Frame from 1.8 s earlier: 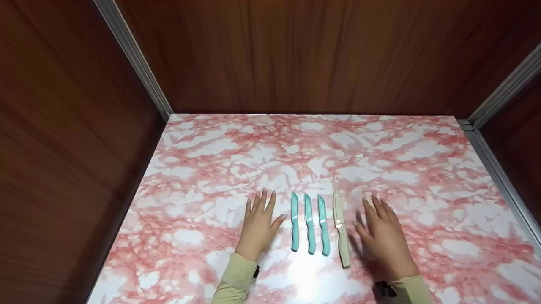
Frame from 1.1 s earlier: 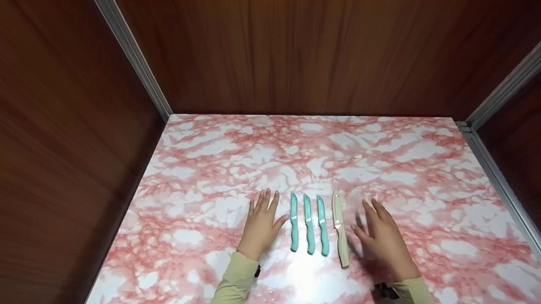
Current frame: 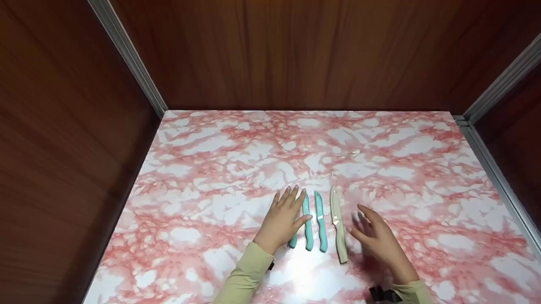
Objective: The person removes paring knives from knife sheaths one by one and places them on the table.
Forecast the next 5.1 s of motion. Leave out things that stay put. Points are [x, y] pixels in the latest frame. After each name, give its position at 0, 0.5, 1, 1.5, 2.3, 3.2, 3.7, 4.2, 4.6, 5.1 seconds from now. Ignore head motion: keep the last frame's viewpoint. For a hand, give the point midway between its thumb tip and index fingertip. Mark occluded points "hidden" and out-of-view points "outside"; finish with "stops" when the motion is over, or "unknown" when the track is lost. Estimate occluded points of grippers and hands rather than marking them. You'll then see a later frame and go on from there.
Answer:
left hand: [312, 201] [323, 205] [332, 208] [339, 213] stops
right hand: [356, 214] [356, 217] [353, 220] [349, 224] [350, 227] [346, 228] [346, 229] [346, 229] stops

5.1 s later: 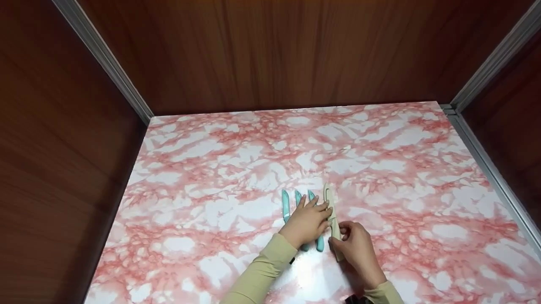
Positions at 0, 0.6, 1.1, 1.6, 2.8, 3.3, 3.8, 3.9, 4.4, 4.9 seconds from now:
paring knife with cream handle: [334, 225] [334, 225] [336, 224] [338, 225] [349, 217] [350, 216] [346, 221] stops
cream knife sheath: [330, 202] [330, 202] [330, 202] [332, 202] [335, 199] [331, 202] [329, 213] [328, 214] [326, 218] [324, 218]
right hand: [338, 230] [339, 232] [341, 230] [341, 228] [356, 218] [360, 216] [357, 219] stops

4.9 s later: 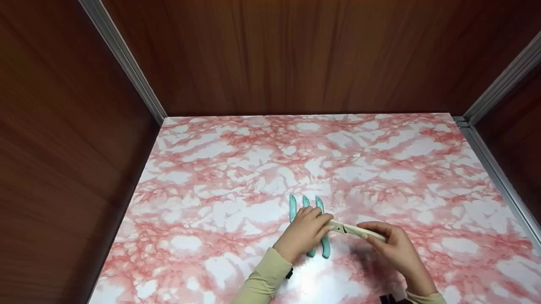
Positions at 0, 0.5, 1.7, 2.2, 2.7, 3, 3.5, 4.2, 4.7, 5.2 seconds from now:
paring knife with cream handle: [350, 230] [347, 232] [338, 238] [334, 241] stops
cream knife sheath: [331, 225] [328, 229] [315, 238] [312, 241] [311, 243] [309, 242] [306, 239] stops
left hand: [337, 220] [334, 224] [321, 236] [318, 240] [319, 240] [317, 239] [314, 235] [309, 233] [306, 229] [306, 234]
right hand: [364, 227] [361, 229] [353, 233] [347, 236] [345, 238] [344, 237] [345, 235] [349, 235] [348, 231] [347, 236]

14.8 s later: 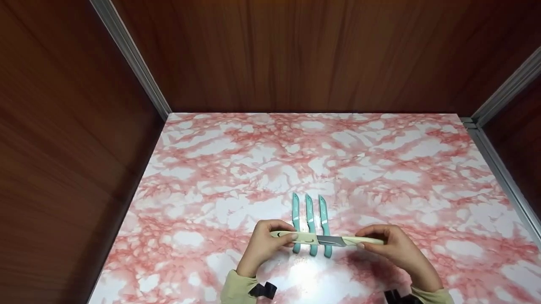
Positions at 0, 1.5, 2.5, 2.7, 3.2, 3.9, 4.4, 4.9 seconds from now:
paring knife with cream handle: [347, 241] [350, 242] [353, 242] [353, 241] [355, 236] [357, 227] [360, 220] [363, 219]
cream knife sheath: [294, 237] [290, 235] [285, 234] [285, 234] [284, 233] [285, 229] [289, 228] [294, 226]
left hand: [300, 230] [297, 229] [292, 228] [292, 228] [289, 226] [291, 224] [293, 223] [299, 221]
right hand: [362, 237] [364, 239] [367, 239] [367, 238] [369, 236] [369, 227] [370, 223] [373, 222]

